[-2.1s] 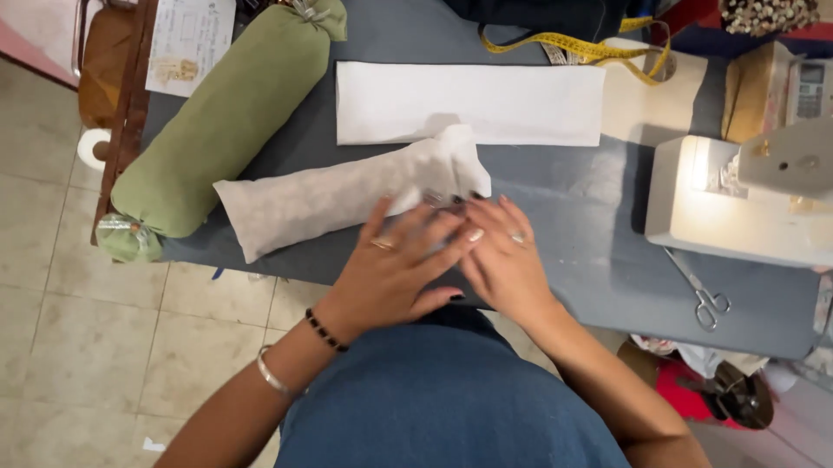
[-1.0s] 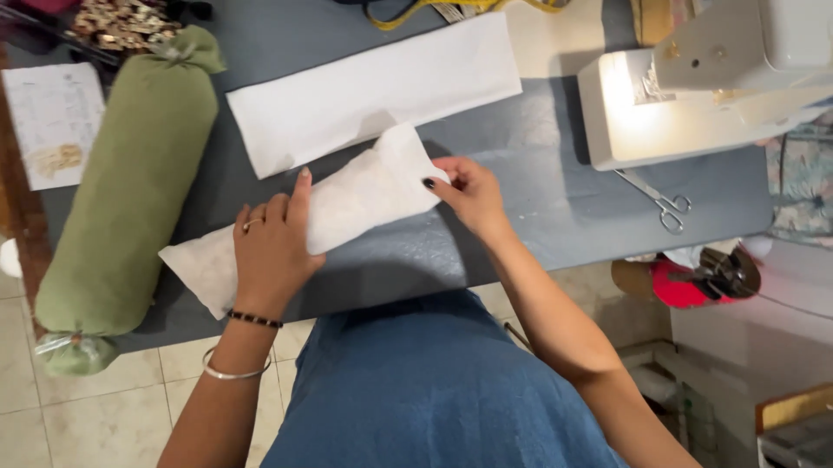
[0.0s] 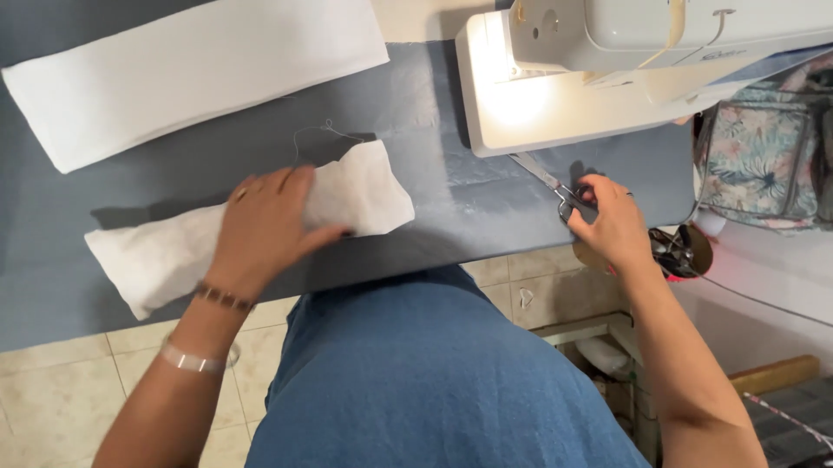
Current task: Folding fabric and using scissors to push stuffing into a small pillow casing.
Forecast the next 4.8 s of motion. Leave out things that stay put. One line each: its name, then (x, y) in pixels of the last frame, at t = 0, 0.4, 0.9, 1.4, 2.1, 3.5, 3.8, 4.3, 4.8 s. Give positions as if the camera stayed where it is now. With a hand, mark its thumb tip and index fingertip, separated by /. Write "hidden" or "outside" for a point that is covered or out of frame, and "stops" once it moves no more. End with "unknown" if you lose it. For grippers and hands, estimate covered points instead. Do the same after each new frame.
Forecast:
small stuffed white pillow: (254, 231) (274, 228) (307, 243) (310, 266) (302, 268) (296, 274) (297, 274) (265, 269) (195, 245)
metal scissors: (557, 189) (556, 215) (441, 248) (431, 235) (430, 241) (404, 211) (408, 205) (504, 204) hidden
left hand: (346, 230)/(311, 174) (371, 161)/(362, 160) (367, 161)/(362, 157) (372, 174)/(362, 177) (365, 198)/(370, 193) (366, 197)/(370, 199) (367, 193)/(370, 200) (326, 282)/(317, 203) (283, 234)/(306, 206)
right hand: (576, 216)/(582, 187) (564, 260)/(570, 244) (427, 281)/(458, 261) (422, 271)/(452, 261) (416, 271)/(443, 265) (390, 244)/(417, 243) (395, 237)/(423, 247) (522, 231)/(525, 213) (435, 175)/(442, 172)

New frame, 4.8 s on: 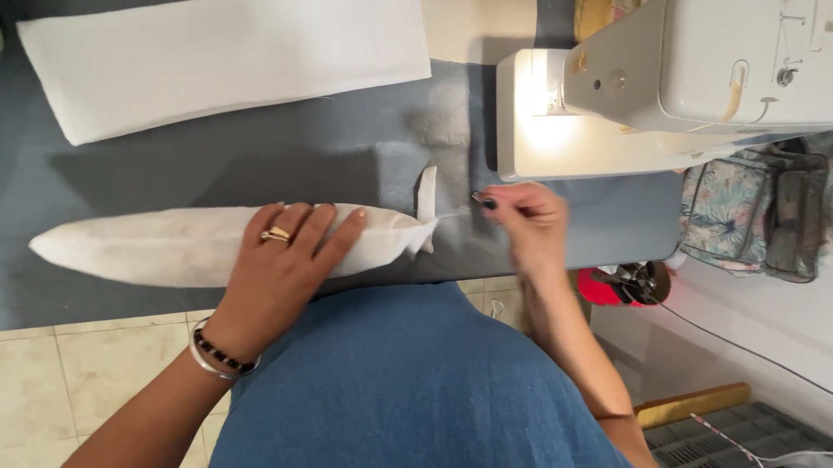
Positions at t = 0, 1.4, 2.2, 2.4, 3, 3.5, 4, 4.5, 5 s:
small stuffed white pillow: (234, 244) (143, 168) (128, 170) (155, 229) (301, 249) (277, 245) (265, 245) (265, 244) (270, 233)
metal scissors: hidden (465, 265) (432, 239) (495, 258) (526, 236) stops
left hand: (332, 243)/(360, 219) (266, 211)/(318, 188) (262, 212)/(315, 189) (246, 253)/(307, 197) (351, 284)/(361, 205) (315, 236)/(310, 231) (180, 258)/(123, 219) (196, 247)/(174, 231) (353, 230)/(351, 194)
right hand: (482, 201)/(488, 199) (487, 313)/(478, 314) (440, 279)/(445, 290) (498, 292)/(507, 288) (409, 227)/(414, 214) (380, 220)/(380, 204) (366, 254)/(355, 185) (389, 231)/(390, 178) (430, 185)/(431, 182)

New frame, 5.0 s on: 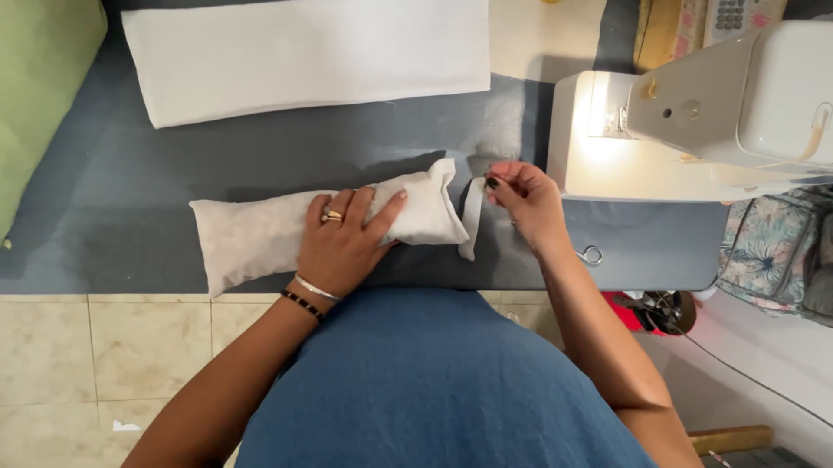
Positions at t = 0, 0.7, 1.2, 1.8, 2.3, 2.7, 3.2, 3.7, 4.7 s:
small stuffed white pillow: (328, 227) (453, 273) (428, 281) (343, 218) (343, 213) (329, 203) (323, 192) (317, 209) (327, 252)
flat folded white fabric: (312, 55) (312, 55) (312, 55) (312, 55) (312, 55) (312, 55) (312, 55) (312, 55) (280, 106)
narrow white fabric scrap: (472, 217) hidden hidden (442, 248) stops
left hand: (403, 231)/(405, 197) (449, 311)/(401, 207) (423, 273)/(389, 229) (272, 292)/(178, 220) (291, 269)/(254, 198) (302, 225)/(289, 179) (191, 235)/(153, 192) (306, 251)/(308, 208) (343, 292)/(350, 222)
right hand: (476, 193)/(477, 191) (444, 307)/(474, 193) (440, 308)/(446, 218) (418, 236)/(384, 176) (425, 237)/(428, 148) (440, 186)/(442, 140) (520, 116)/(521, 86) (458, 104)/(482, 73) (438, 142)/(415, 137)

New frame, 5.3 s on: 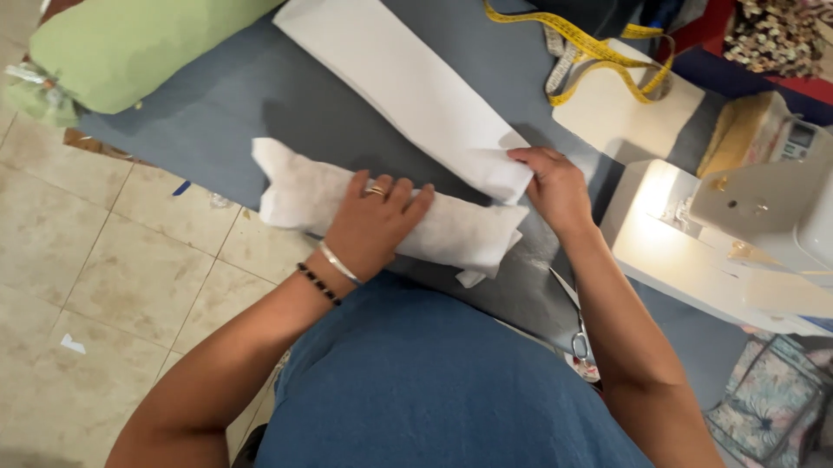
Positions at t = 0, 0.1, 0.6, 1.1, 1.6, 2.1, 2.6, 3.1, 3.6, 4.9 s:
small stuffed white pillow: (391, 211) (384, 213) (252, 119) (409, 188) (425, 188) (405, 177) (418, 180) (429, 188) (442, 207) (339, 214)
left hand: (381, 253)/(427, 192) (381, 257)/(420, 187) (326, 222)/(319, 162) (422, 246)/(385, 173) (474, 163)/(423, 58) (434, 113)/(418, 68) (460, 159)/(456, 123) (461, 171)/(459, 145) (483, 196)/(487, 158) (420, 263)/(441, 210)
right hand: (525, 174)/(508, 161) (516, 188)/(502, 173) (487, 210)/(476, 198) (475, 210)/(495, 159) (494, 126)/(512, 114) (446, 152)/(454, 135) (477, 159)/(486, 146) (482, 196)/(487, 168) (482, 223)/(503, 140) (423, 266)/(433, 257)

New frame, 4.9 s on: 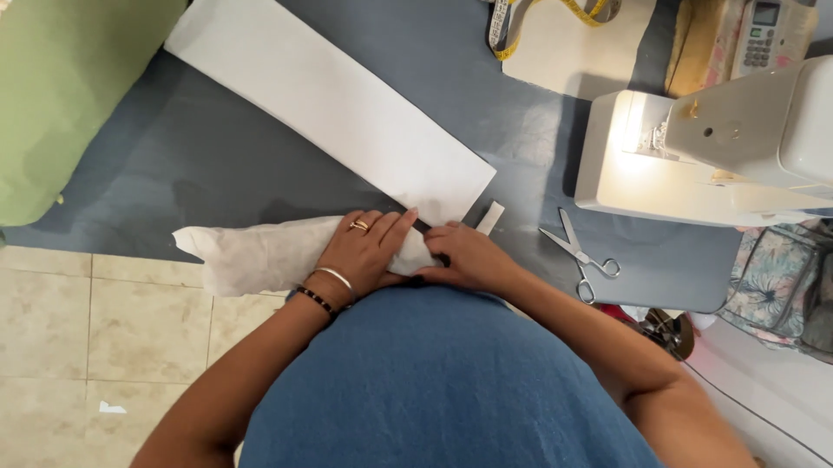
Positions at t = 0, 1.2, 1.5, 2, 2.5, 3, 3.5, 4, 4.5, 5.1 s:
small stuffed white pillow: (312, 254) (326, 243) (357, 218) (346, 235) (376, 256) (444, 288) (456, 295) (455, 294) (483, 304) (471, 284)
left hand: (409, 271)/(414, 215) (391, 261)/(402, 217) (373, 258)/(391, 205) (239, 259)/(190, 240) (346, 293)/(319, 232) (455, 345)/(459, 237) (490, 339)/(491, 260) (467, 320)/(473, 251) (469, 345)/(503, 266) (477, 340)/(495, 272)
right hand: (413, 279)/(420, 264) (415, 251)/(416, 222) (443, 236)/(447, 169) (438, 234)/(443, 184) (447, 272)/(444, 233) (493, 300)/(529, 242) (484, 329)/(486, 306) (493, 319)/(478, 303) (522, 298)/(516, 274) (490, 250)/(499, 239)

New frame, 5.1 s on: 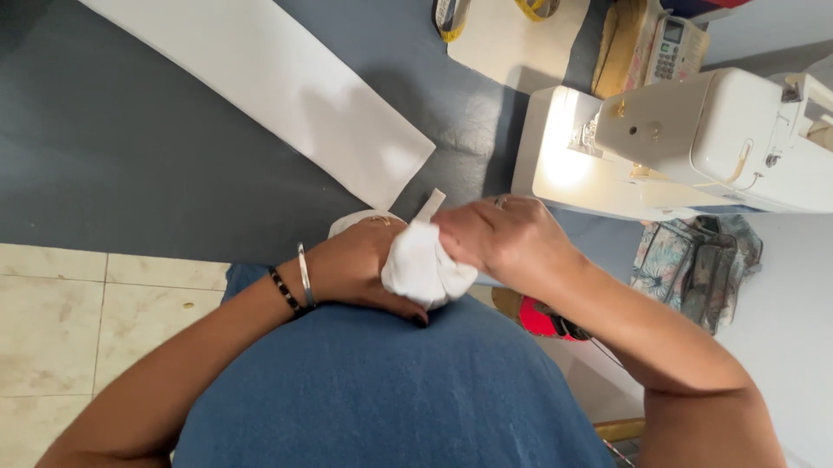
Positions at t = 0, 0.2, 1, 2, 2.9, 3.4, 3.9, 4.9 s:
small stuffed white pillow: (416, 264) (433, 276) (438, 240) (256, 233) (264, 229) (261, 226) (258, 224) (394, 208)
left hand: (422, 321)/(440, 252) (412, 325)/(441, 236) (430, 299)/(444, 202) (367, 235)/(362, 184) (370, 248)/(355, 189) (370, 247)/(352, 182) (362, 245)/(361, 187) (393, 264)/(375, 186)
right hand: (438, 228)/(447, 217) (475, 273)/(470, 265) (504, 248)/(500, 222) (384, 207)/(394, 175) (375, 206)/(371, 200) (364, 232)/(359, 202) (347, 260)/(333, 228) (437, 199)/(453, 152)

